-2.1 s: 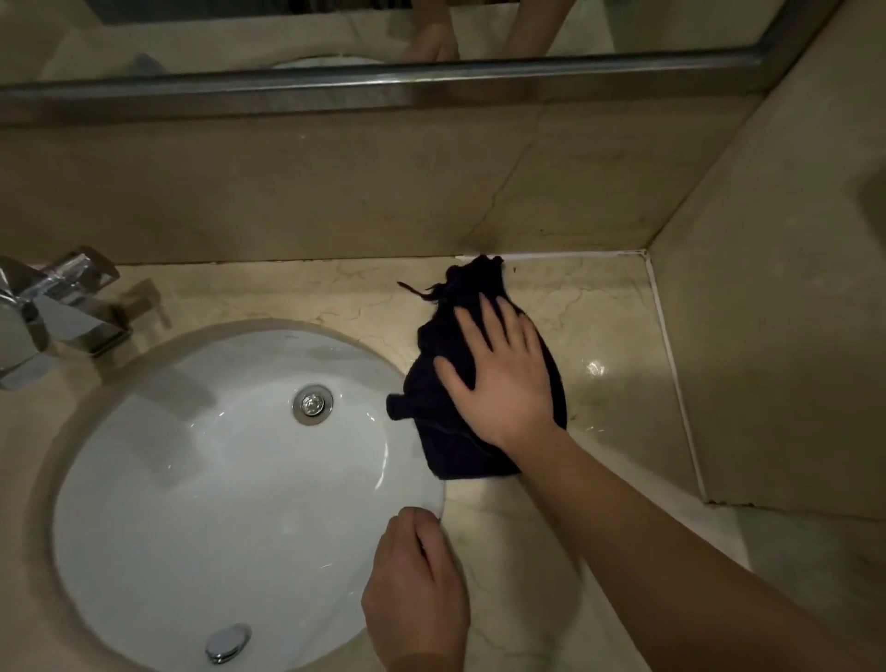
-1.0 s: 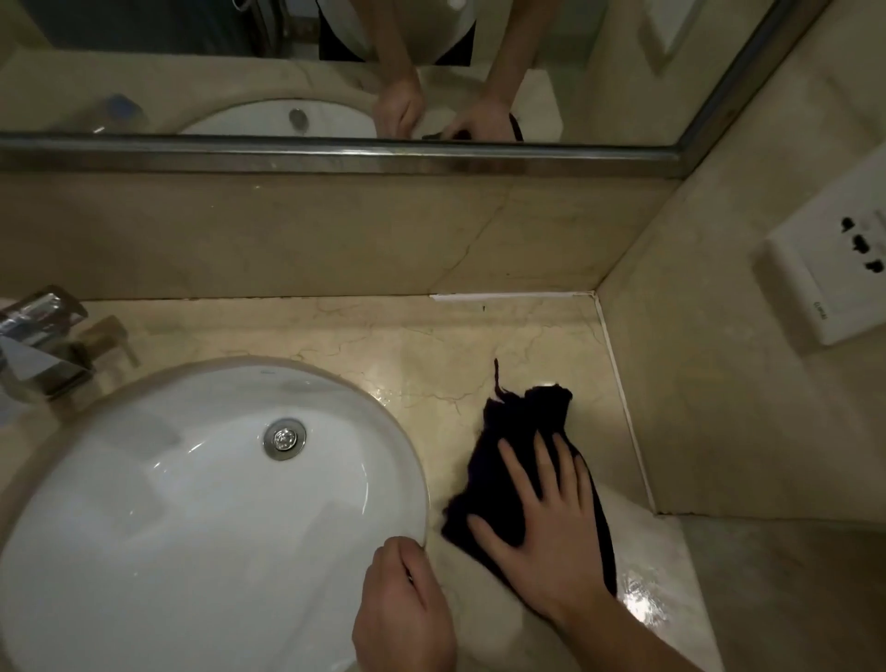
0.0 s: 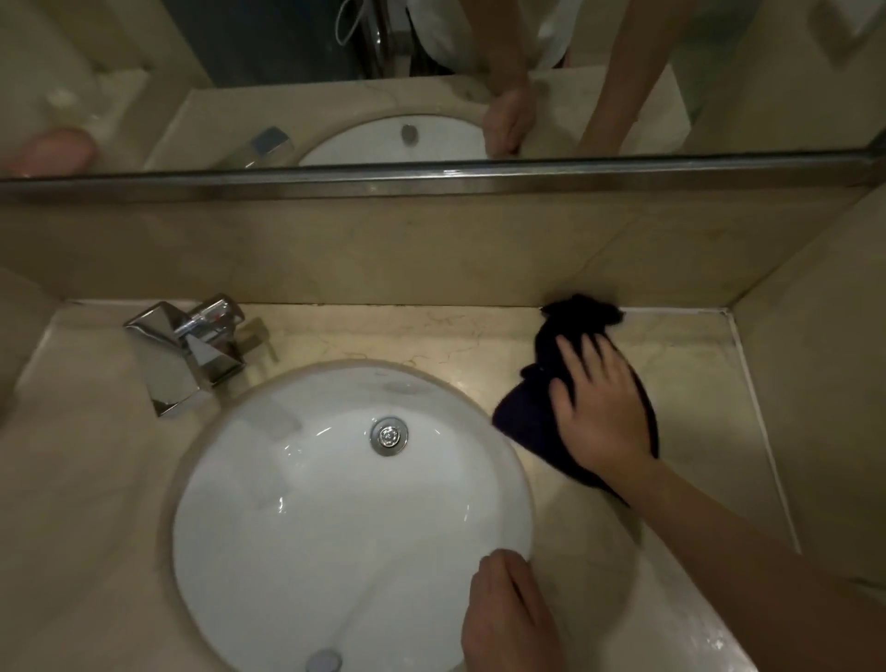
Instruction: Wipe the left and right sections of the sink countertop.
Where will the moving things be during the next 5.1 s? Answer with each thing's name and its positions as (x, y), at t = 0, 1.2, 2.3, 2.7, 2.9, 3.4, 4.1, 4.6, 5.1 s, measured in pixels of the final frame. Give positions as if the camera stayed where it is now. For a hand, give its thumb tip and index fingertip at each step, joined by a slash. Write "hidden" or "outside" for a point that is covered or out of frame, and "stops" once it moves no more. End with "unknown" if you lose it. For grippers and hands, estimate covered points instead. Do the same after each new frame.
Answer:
dark purple rag: (574, 395) (279, 349) (494, 371) (605, 538) (715, 526) (618, 522) (683, 491) (502, 365) (540, 411)
left hand: (517, 565)/(538, 590) (160, 527)/(137, 495) (172, 537)/(134, 503) (476, 619)/(478, 595) (532, 574)/(532, 557) (515, 543)/(531, 535) (517, 542)/(532, 535) stops
right hand: (563, 379)/(570, 342) (249, 405)/(259, 348) (496, 378)/(510, 342) (637, 550)/(613, 500) (722, 495)/(732, 466) (575, 510)/(594, 456) (648, 478)/(668, 430) (481, 362)/(494, 330) (510, 406)/(527, 370)

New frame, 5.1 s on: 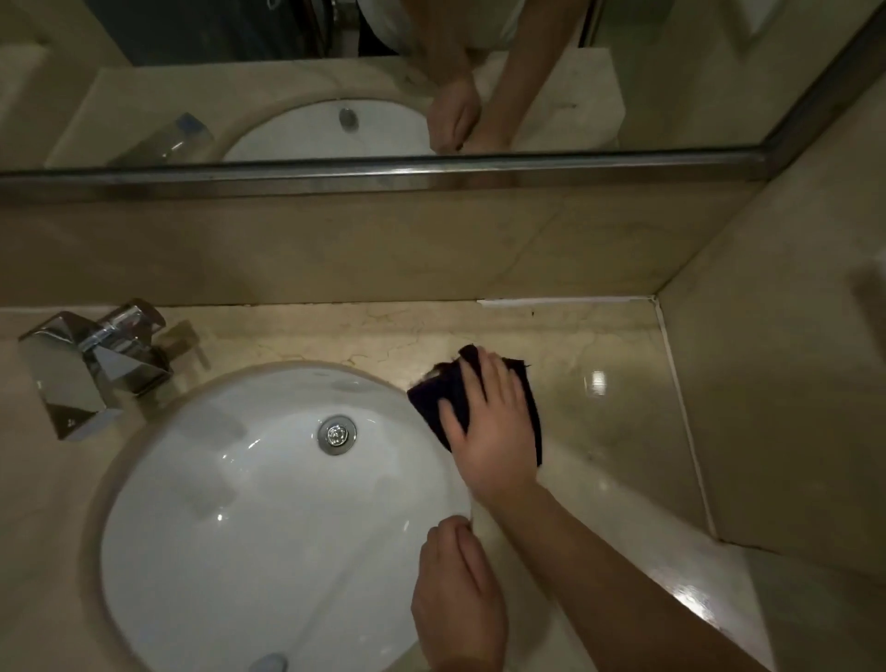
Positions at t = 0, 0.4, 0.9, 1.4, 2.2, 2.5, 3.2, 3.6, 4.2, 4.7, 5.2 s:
dark purple rag: (478, 405) (607, 353) (516, 367) (585, 374) (616, 369) (666, 626) outside (714, 649) (586, 560) outside outside
left hand: (458, 533)/(472, 525) (455, 535)/(472, 527) (459, 536)/(476, 529) (456, 533)/(470, 527) (461, 532)/(473, 540) (468, 543)/(483, 543) outside/(436, 609) outside/(436, 608) outside/(436, 615) outside outside
right hand: (448, 401)/(465, 364) (586, 337)/(612, 320) (491, 361)/(505, 329) (557, 366)/(570, 336) (594, 361)/(610, 330) (635, 622)/(643, 561) outside/(728, 658) (690, 636)/(713, 583) (566, 564)/(575, 509) outside/(460, 662) outside/(693, 655)

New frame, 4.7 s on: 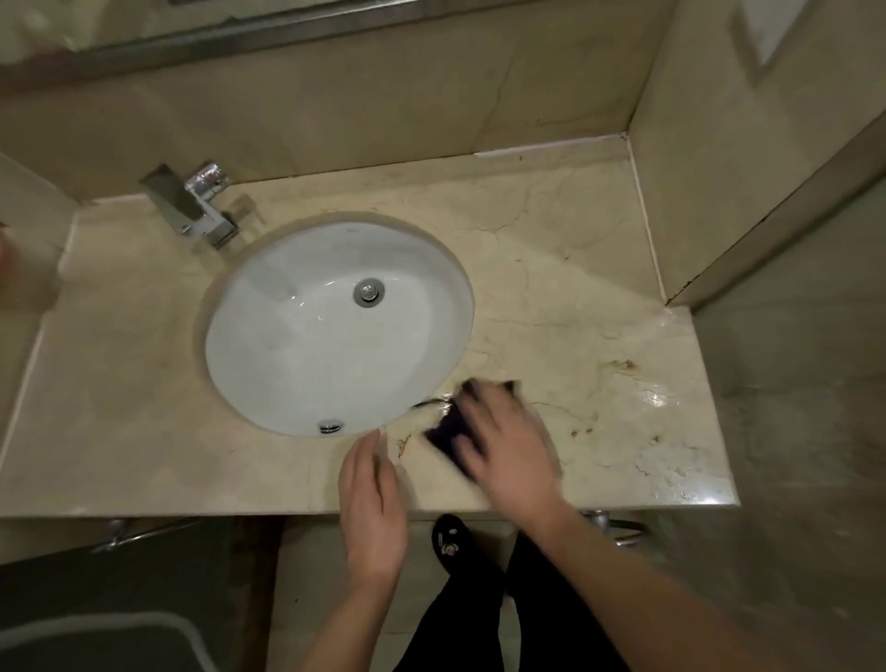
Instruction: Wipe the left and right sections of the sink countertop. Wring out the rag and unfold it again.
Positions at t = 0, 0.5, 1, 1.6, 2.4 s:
dark purple rag: (478, 427) (631, 420) (293, 451) (121, 386) (61, 267)
left hand: (380, 459)/(377, 431) (386, 503)/(399, 500) (247, 511)/(243, 544) (143, 411)/(155, 373) (11, 250)/(84, 242)
right hand: (462, 437)/(466, 395) (605, 402)/(640, 375) (269, 449)/(286, 414) (76, 385)/(98, 350) (7, 221)/(69, 217)

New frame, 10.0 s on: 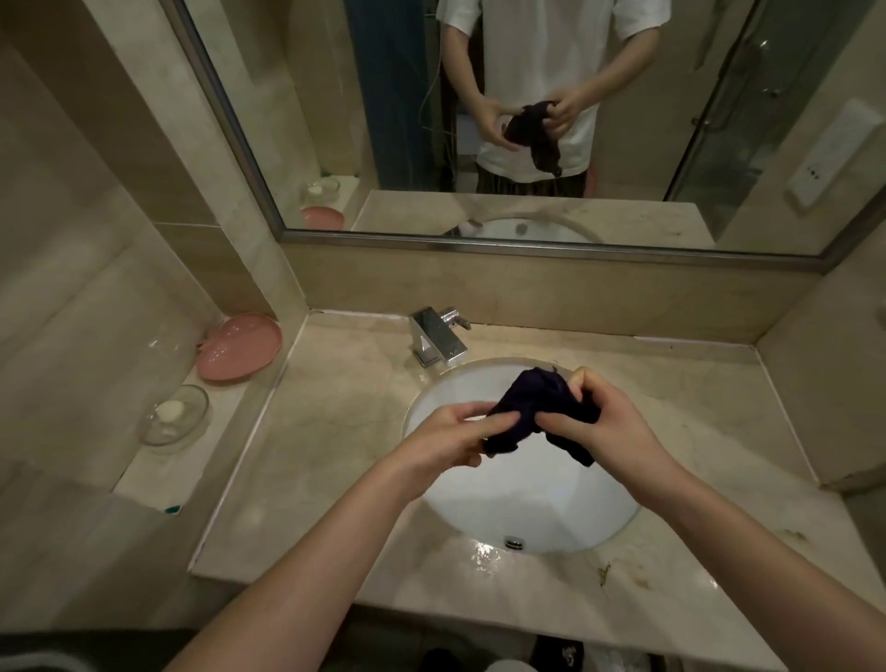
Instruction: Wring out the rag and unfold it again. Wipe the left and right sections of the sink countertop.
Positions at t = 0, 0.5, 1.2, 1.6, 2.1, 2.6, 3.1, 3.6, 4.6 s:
dark purple rag: (540, 410) (431, 450) (354, 457) (350, 440) (338, 413) (359, 454) (377, 356) (339, 369) (315, 452)
left hand: (516, 415)/(518, 415) (412, 415)/(424, 415) (337, 426)/(321, 399) (293, 460)/(294, 443) (275, 458)/(273, 441) (280, 465)/(280, 451) (283, 465)/(282, 450) (279, 468)/(288, 453) (262, 484)/(262, 458)
right hand: (536, 415)/(577, 409) (466, 440)/(458, 408) (389, 451)/(382, 428) (346, 456)/(356, 427) (302, 414)/(311, 383) (320, 473)/(337, 432) (350, 341)/(375, 324) (308, 371)/(318, 345) (271, 463)/(296, 432)

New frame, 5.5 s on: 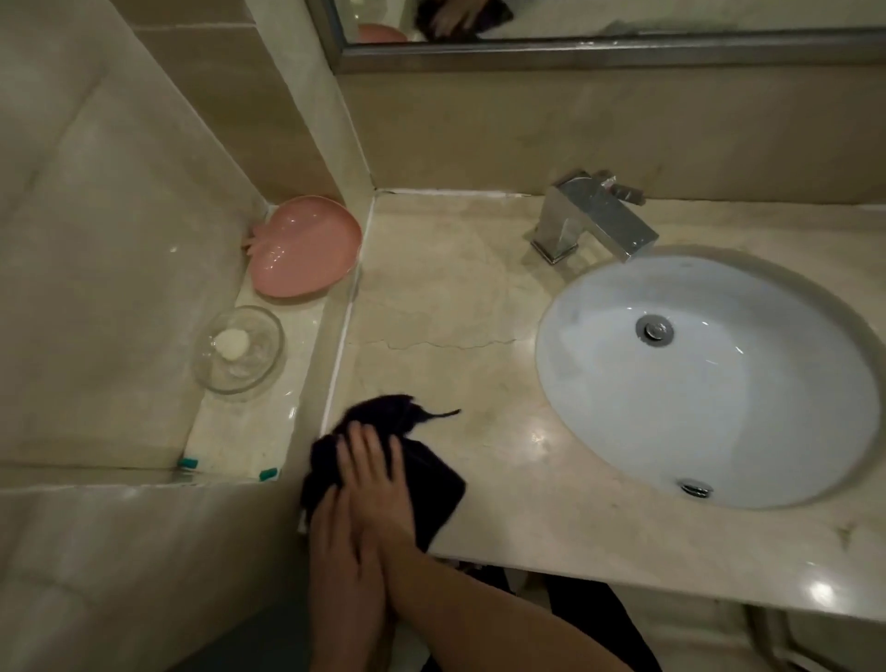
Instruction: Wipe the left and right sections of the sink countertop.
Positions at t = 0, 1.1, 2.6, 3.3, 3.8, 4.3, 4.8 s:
dark purple rag: (382, 471) (782, 557) outside outside outside outside (861, 266)
left hand: (363, 524)/(345, 483) (713, 541)/(729, 524) outside outside/(875, 432) outside/(883, 427) (884, 380)/outside (877, 373)/outside
right hand: (346, 481)/(353, 432) (746, 550)/(739, 495) outside outside outside outside (814, 248)/(824, 217)

